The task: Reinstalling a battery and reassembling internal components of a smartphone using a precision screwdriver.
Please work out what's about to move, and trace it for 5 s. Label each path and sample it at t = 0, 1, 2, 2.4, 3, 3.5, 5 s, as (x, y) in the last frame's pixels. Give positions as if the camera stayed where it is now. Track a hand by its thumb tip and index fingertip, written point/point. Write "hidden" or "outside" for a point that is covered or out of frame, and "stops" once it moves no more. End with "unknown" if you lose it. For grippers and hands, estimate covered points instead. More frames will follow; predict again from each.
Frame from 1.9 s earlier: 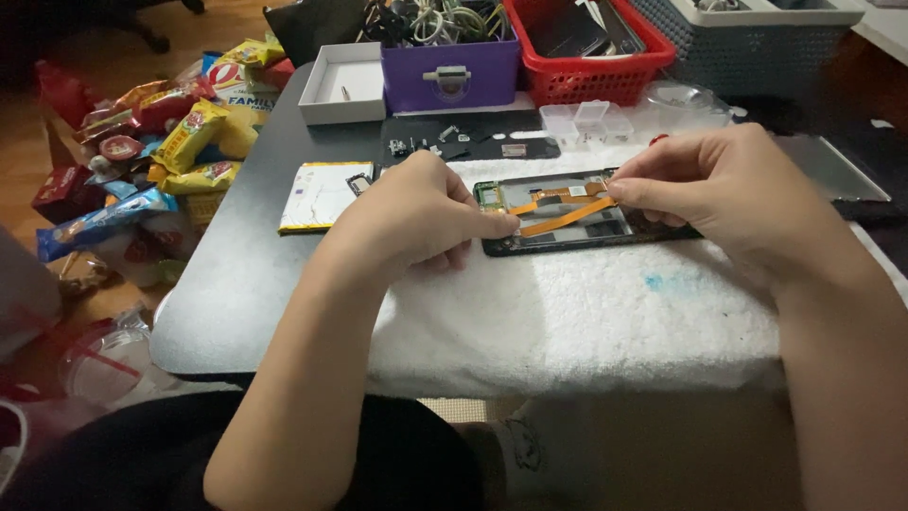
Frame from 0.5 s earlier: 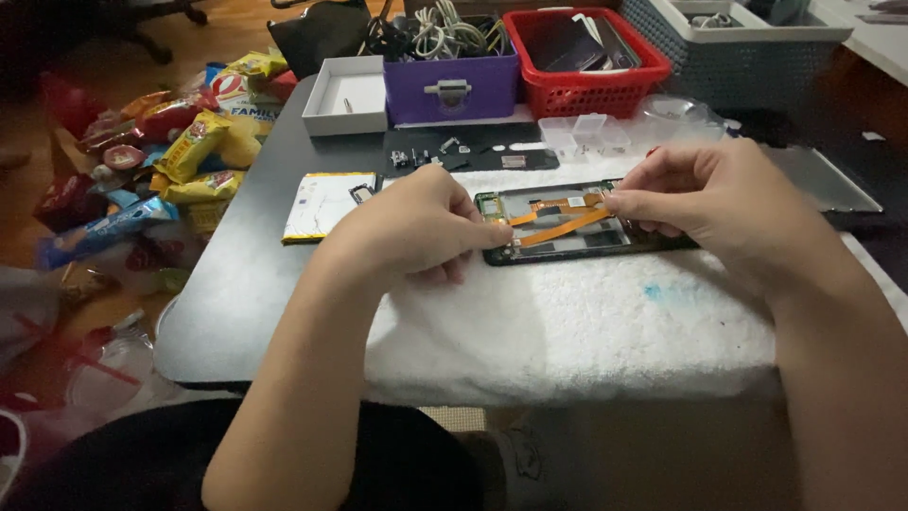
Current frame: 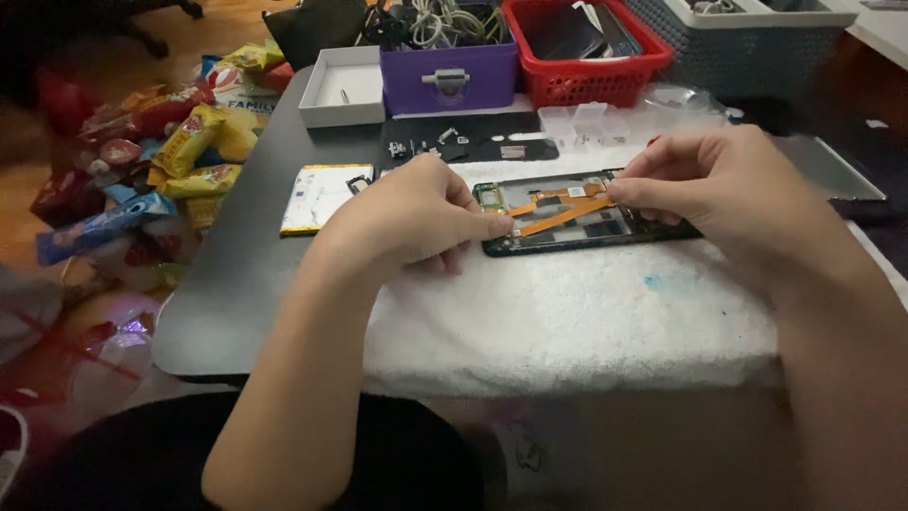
left hand: (514, 225)/(468, 245) (514, 224)/(466, 247) (499, 231)/(464, 247) (497, 227)/(462, 255) (495, 228)/(459, 256) (504, 232)/(466, 248) (505, 232)/(465, 245)

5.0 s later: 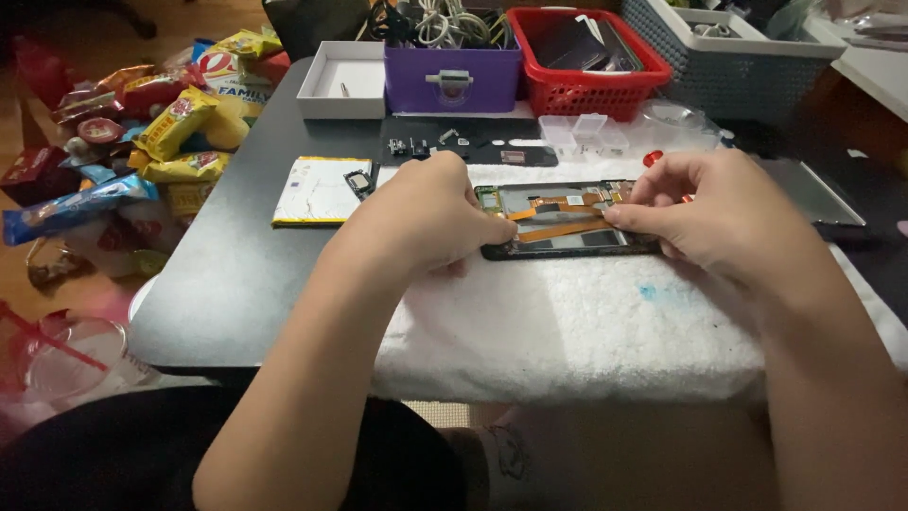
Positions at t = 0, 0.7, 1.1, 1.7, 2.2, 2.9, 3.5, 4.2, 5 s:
long orange flex ribbon cable: (562, 230) (563, 229) (565, 231) (612, 222) hidden hidden hidden hidden hidden
left hand: (507, 235)/(466, 246) (503, 233)/(465, 256) (498, 233)/(471, 253) (576, 248)/(595, 249) (606, 249)/(590, 230) (609, 241)/(613, 216) (611, 255)/(613, 236) (610, 255)/(602, 248) (607, 267)/(605, 247)
right hand: (603, 216)/(627, 220) (606, 251)/(670, 297) (608, 256)/(669, 287) (658, 218)/(621, 218) (655, 225)/(623, 224) (656, 223)/(625, 221) (659, 226)/(633, 224) (659, 224)/(633, 224) (656, 229)/(626, 215)

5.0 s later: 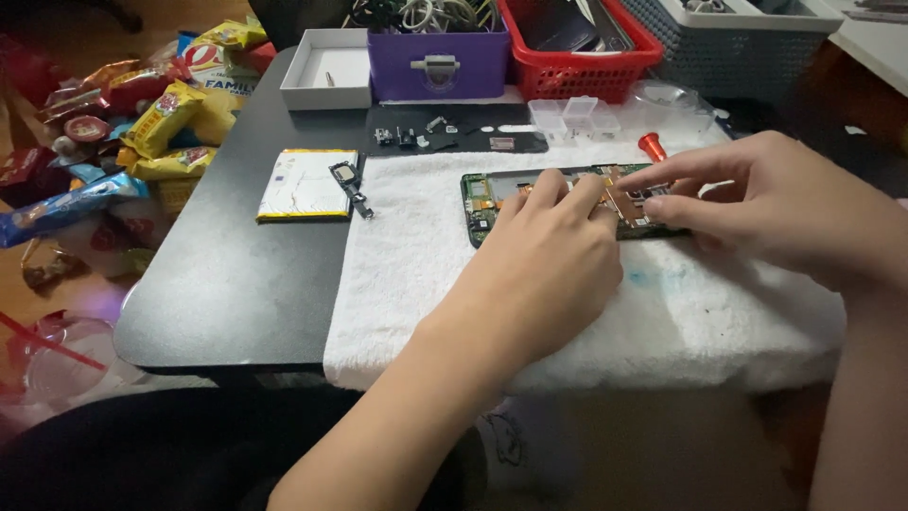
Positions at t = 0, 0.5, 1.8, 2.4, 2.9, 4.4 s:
long orange flex ribbon cable: hidden hidden (521, 220) (504, 216) (509, 221) (516, 218)
left hand: (596, 251)/(595, 231) (596, 248)/(608, 202) (429, 172)/(448, 199) (440, 218)/(483, 252) (494, 253)/(456, 258) (493, 245)/(486, 246)
right hand: (646, 210)/(616, 197) (648, 219)/(609, 229) (517, 218)/(513, 215) (519, 222)/(495, 218) (509, 255)/(492, 223) (521, 229)/(503, 226)

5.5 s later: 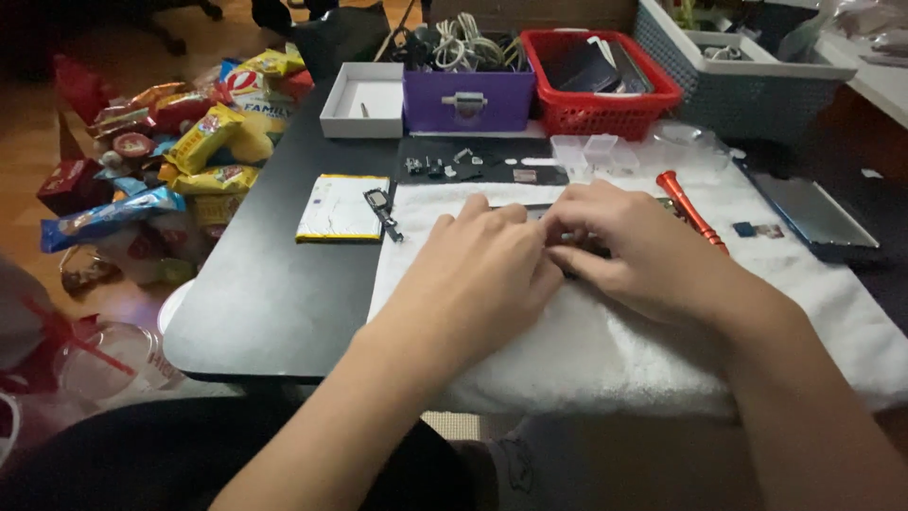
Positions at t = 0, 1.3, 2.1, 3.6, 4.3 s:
left hand: (542, 262)/(527, 264) (540, 260)/(533, 265) (542, 275)/(544, 284) (540, 261)/(532, 265) (542, 259)/(528, 253)
right hand: (554, 254)/(542, 253) (561, 243)/(550, 262) (560, 234)/(555, 257) (566, 220)/(561, 250) (566, 221)/(556, 245)

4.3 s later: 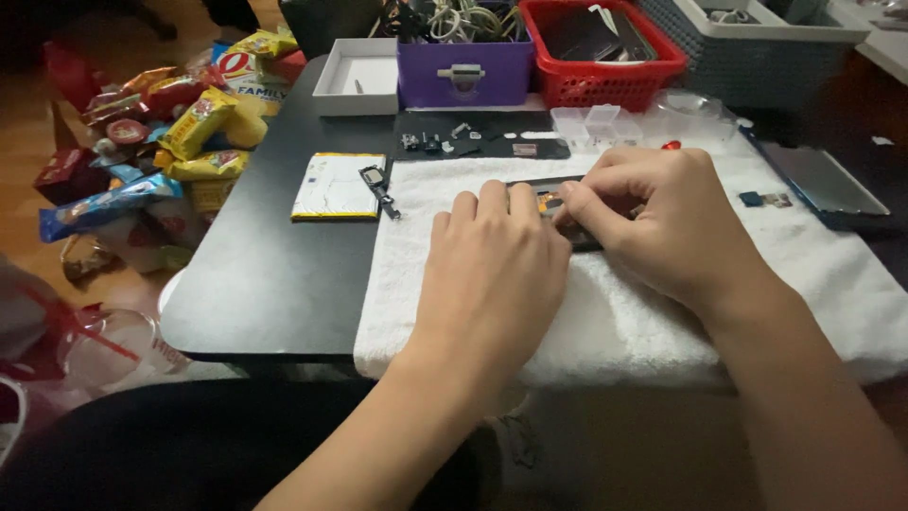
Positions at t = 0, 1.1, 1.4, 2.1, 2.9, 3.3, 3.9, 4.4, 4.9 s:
left hand: (539, 232)/(524, 227) (545, 227)/(527, 225) (544, 231)/(525, 229) (537, 228)/(524, 233) (539, 228)/(526, 238) (537, 231)/(525, 237) (538, 239)/(537, 249) (544, 238)/(537, 250) (543, 224)/(530, 239)
right hand: (563, 192)/(553, 218) (568, 193)/(568, 232) (566, 192)/(574, 230) (563, 191)/(570, 229) (561, 193)/(580, 234) (561, 193)/(566, 232) (560, 194)/(587, 235) (559, 196)/(568, 230) (557, 195)/(573, 232)

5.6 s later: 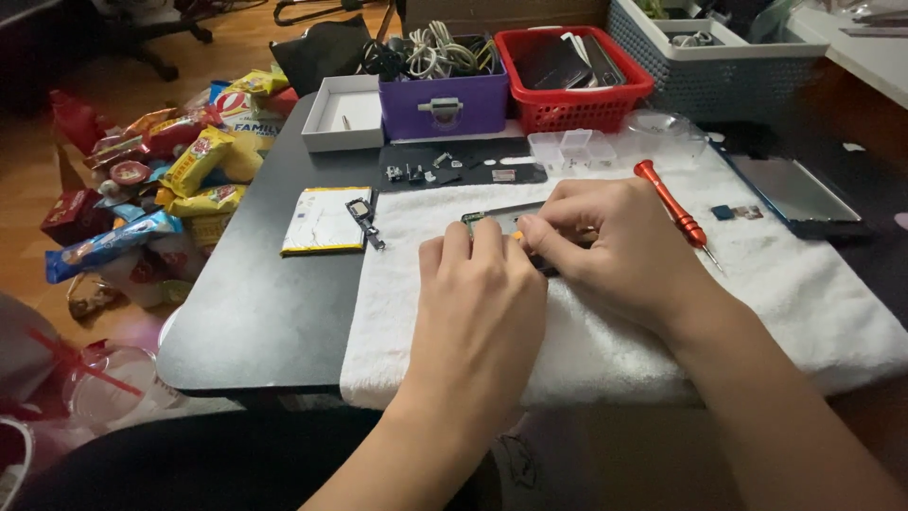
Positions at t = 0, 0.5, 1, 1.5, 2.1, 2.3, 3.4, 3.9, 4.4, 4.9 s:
left hand: (509, 275)/(514, 272) (507, 281)/(515, 276) (509, 279)/(513, 263) (516, 269)/(513, 269) (519, 261)/(505, 273) (524, 267)/(505, 276) (500, 266)/(491, 265) stops
right hand: (526, 224)/(547, 258) (525, 224)/(540, 257) (526, 225)/(538, 260) (525, 224)/(545, 258) (531, 225)/(558, 264) (541, 228)/(569, 262) (534, 227)/(554, 267) (525, 225)/(546, 268) stops

